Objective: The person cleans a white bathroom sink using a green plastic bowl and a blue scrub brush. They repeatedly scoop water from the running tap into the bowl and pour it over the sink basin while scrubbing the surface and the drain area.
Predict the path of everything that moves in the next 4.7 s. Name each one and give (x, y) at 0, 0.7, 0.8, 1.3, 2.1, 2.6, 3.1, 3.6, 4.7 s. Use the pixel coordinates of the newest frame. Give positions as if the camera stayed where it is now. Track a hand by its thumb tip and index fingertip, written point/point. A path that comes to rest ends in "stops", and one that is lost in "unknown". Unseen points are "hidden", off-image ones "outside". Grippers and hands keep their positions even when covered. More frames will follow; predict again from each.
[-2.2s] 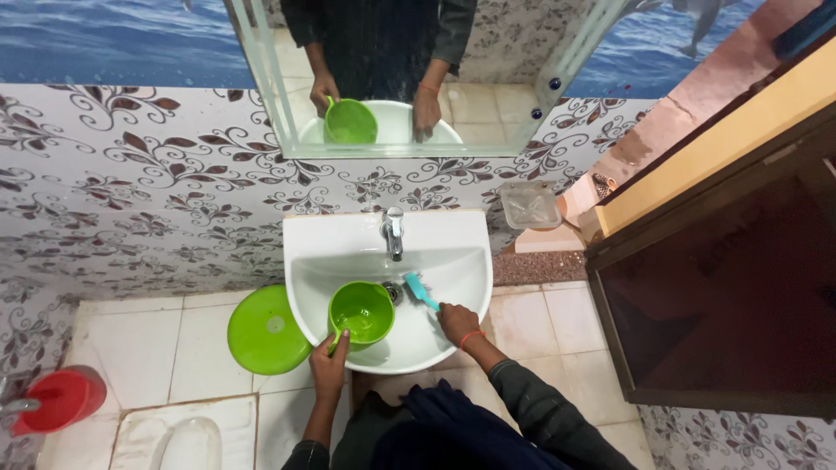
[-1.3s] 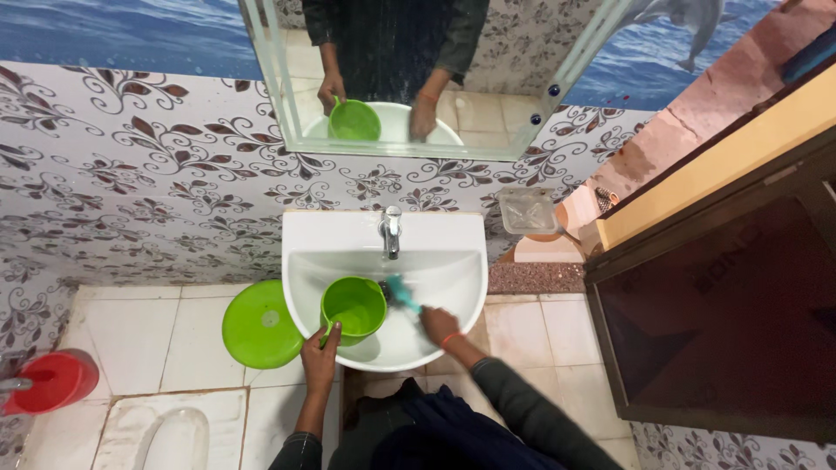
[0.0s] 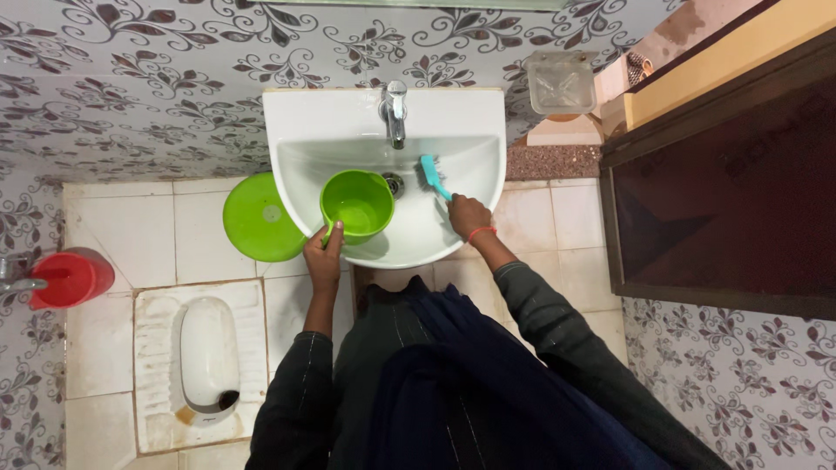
green plastic mug with handle: (357, 205) (352, 205) (352, 205) (347, 203) (337, 200) (344, 202) (341, 202) (345, 203) (350, 206)
turquoise scrub brush: (438, 184) (460, 205) (463, 202) (394, 181) (386, 188) (490, 188) (413, 182) (462, 190) (421, 185)
left hand: (339, 223)/(343, 240) (333, 228)/(341, 242) (335, 227)/(343, 243) (329, 226)/(338, 239) (321, 225)/(332, 232) (329, 225)/(337, 239) (326, 225)/(334, 238) (330, 225)/(338, 239) (335, 227)/(343, 239)
right hand: (448, 204)/(453, 207) (469, 205)/(451, 205) (475, 207)/(457, 204) (403, 183)/(385, 182) (398, 192)/(384, 194) (501, 191)/(483, 187) (423, 182)/(407, 186) (476, 194)/(457, 192) (434, 186)/(414, 189)

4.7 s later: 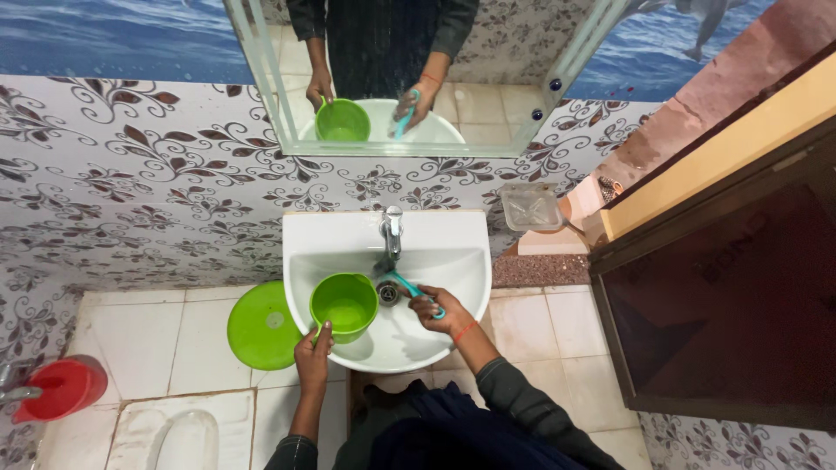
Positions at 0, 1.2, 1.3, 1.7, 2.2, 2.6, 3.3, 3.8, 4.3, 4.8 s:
turquoise scrub brush: (409, 287) (443, 281) (464, 283) (420, 286) (468, 287) (409, 287) (466, 282) (418, 279) (435, 283) (414, 281)
right hand: (420, 288)/(402, 291) (457, 281)/(436, 282) (479, 284)/(458, 283) (429, 284)/(411, 286) (482, 290)/(462, 287) (417, 284)/(398, 286) (477, 282)/(458, 279) (434, 279)/(413, 281) (446, 283)/(428, 284) (429, 281)/(408, 283)

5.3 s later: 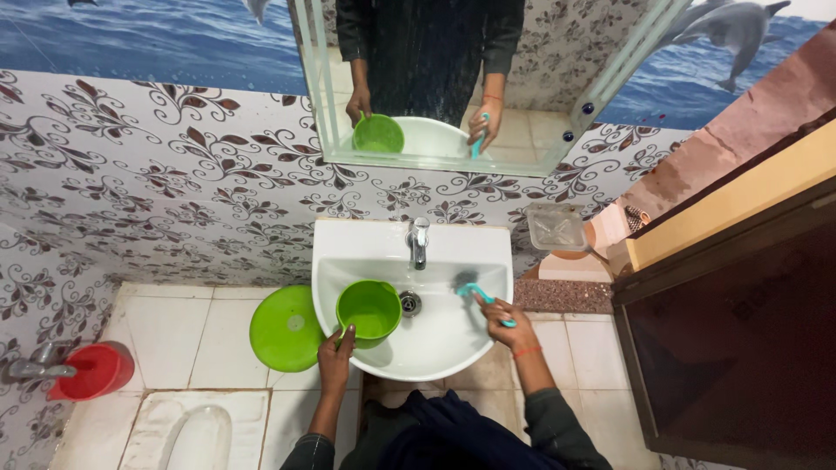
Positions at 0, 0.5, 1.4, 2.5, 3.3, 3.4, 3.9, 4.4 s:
turquoise scrub brush: (485, 298) (437, 290) (437, 290) (498, 308) (428, 301) (449, 305) (448, 327) (458, 317)
right hand: (495, 298)/(475, 294) (449, 289)/(429, 289) (448, 290)/(427, 290) (510, 313)/(490, 310) (443, 305)/(425, 308) (462, 306)/(455, 316) (469, 343)/(467, 343) (471, 332)/(475, 333)

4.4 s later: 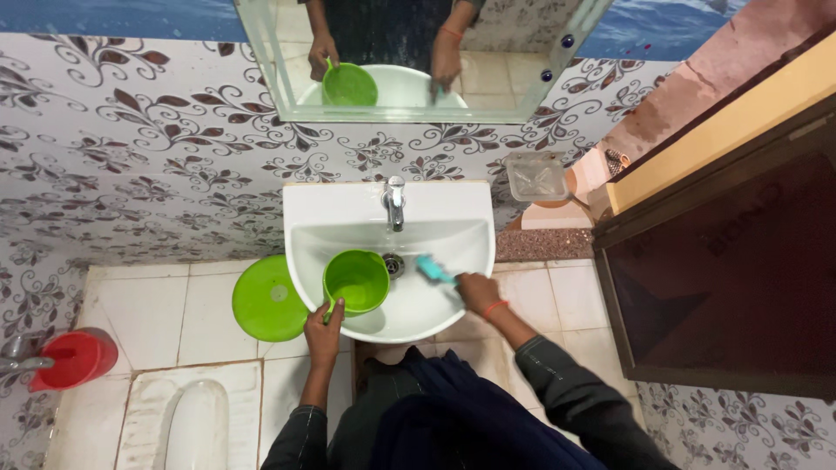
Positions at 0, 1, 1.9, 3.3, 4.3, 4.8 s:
turquoise scrub brush: (440, 274) (419, 281) (395, 288) (412, 277) (402, 282) (412, 268)
right hand: (455, 289)/(458, 288) (442, 292)/(445, 295) (399, 297)/(401, 293) (430, 294)/(434, 297) (419, 294)/(422, 295) (435, 280)/(438, 281)

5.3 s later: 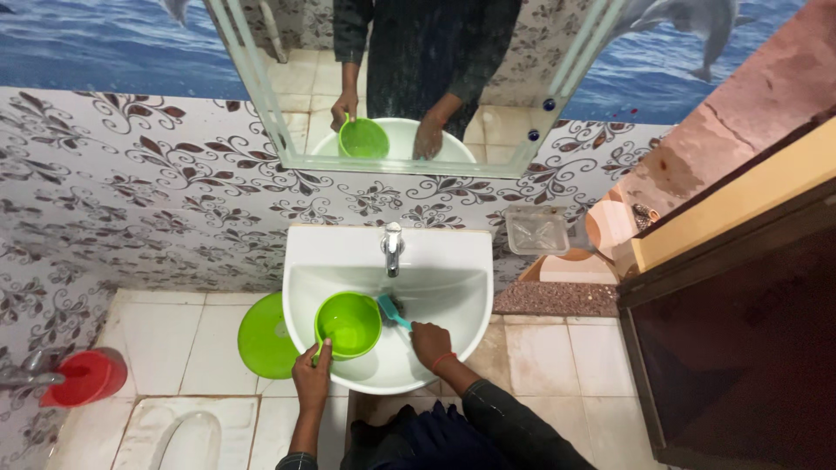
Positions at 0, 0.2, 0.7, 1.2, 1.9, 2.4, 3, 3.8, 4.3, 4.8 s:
turquoise scrub brush: (396, 315) (402, 317) (399, 318) (413, 326) (405, 324) (394, 319) (398, 322) (405, 323) (386, 334) (397, 337)
right hand: (410, 334)/(415, 334) (424, 334)/(425, 331) (413, 337)/(419, 338) (432, 340)/(434, 342) (427, 339)/(431, 337) (405, 340)/(407, 335) (416, 337)/(420, 336) (428, 342)/(429, 341) (389, 339)/(393, 339) (407, 349)/(414, 350)

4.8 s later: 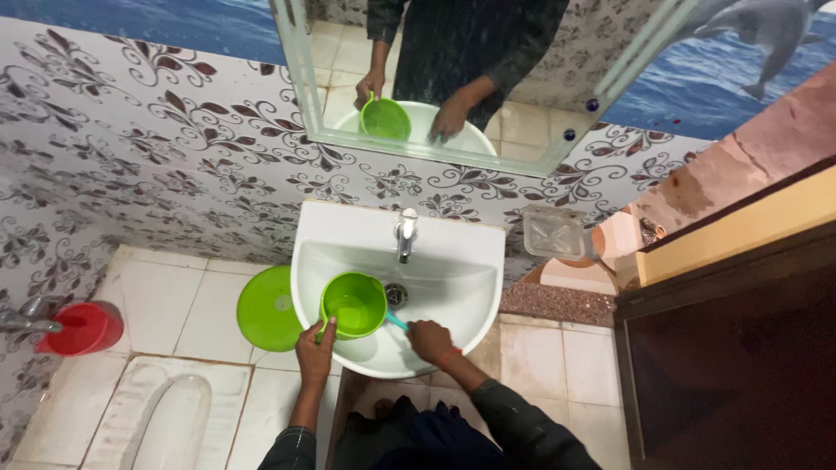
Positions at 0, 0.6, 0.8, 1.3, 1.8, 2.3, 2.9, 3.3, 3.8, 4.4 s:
turquoise scrub brush: (397, 321) (414, 316) (400, 321) (417, 327) (388, 322) (430, 320) (407, 331) (389, 334) (443, 322) (419, 318)
right hand: (406, 334)/(412, 336) (437, 333)/(438, 332) (412, 333)/(415, 333) (438, 336)/(445, 339) (396, 331)/(401, 333) (454, 325)/(455, 323) (433, 338)/(433, 339) (409, 340)/(411, 343) (467, 328)/(468, 329) (440, 333)/(444, 334)

